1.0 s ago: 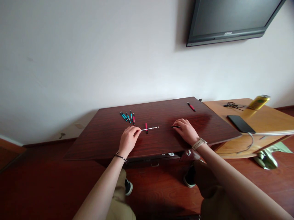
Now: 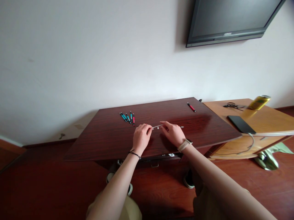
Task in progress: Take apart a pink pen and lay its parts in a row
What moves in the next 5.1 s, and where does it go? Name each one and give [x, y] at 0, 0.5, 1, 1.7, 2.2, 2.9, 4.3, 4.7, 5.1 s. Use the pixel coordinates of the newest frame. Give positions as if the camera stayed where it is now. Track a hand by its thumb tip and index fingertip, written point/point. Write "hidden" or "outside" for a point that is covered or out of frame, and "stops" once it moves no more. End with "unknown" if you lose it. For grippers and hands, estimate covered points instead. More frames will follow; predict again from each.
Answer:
white ink refill: [156, 126] [157, 128] [151, 132] [145, 132] [145, 131] [162, 125] [169, 126] stops
left hand: [151, 129]/[152, 131] [151, 131]/[152, 133] [143, 134]/[144, 137] [138, 136]/[138, 138] [137, 135]/[138, 138] [158, 131]/[157, 134] [174, 141]/[173, 136] [173, 142]/[172, 137] [167, 141]/[167, 138]
right hand: [163, 127]/[160, 123] [164, 129]/[161, 127] [165, 128]/[162, 127] [166, 128]/[164, 127] [164, 127]/[164, 125] [167, 128]/[161, 125] [171, 126]/[166, 126] [174, 126]/[169, 124] [178, 126]/[174, 125]

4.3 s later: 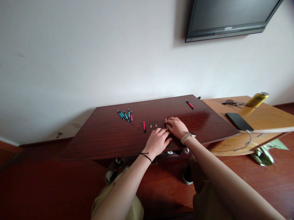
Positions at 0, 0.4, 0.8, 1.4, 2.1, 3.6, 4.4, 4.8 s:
black pen grip section: hidden hidden hidden hidden [153, 127] [155, 130] [173, 120] [174, 121]
small silver pen tip: hidden hidden hidden hidden [149, 128] [145, 131] [132, 130] [132, 128]
left hand: [171, 139]/[171, 134] [171, 139]/[170, 134] [165, 139]/[164, 136] [155, 140]/[157, 138] [153, 130]/[155, 130] [145, 125]/[145, 140] [131, 130]/[131, 131] [131, 130]/[133, 130]
right hand: [169, 124]/[164, 124] [172, 123]/[167, 121] [176, 124]/[172, 123] [172, 125]/[168, 124] [156, 125]/[157, 126] [154, 133]/[153, 131] [173, 120]/[170, 117] [175, 121]/[172, 119]

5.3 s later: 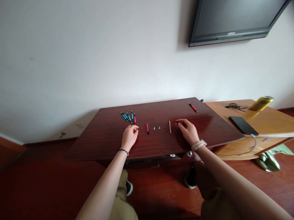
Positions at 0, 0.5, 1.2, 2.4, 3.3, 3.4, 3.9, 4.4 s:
right hand: [179, 124]/[177, 122] [178, 122]/[177, 120] [178, 127]/[175, 124] [172, 127]/[169, 125] [172, 128]/[171, 122] [175, 127]/[173, 120] [175, 127]/[175, 120] [174, 128]/[172, 122]

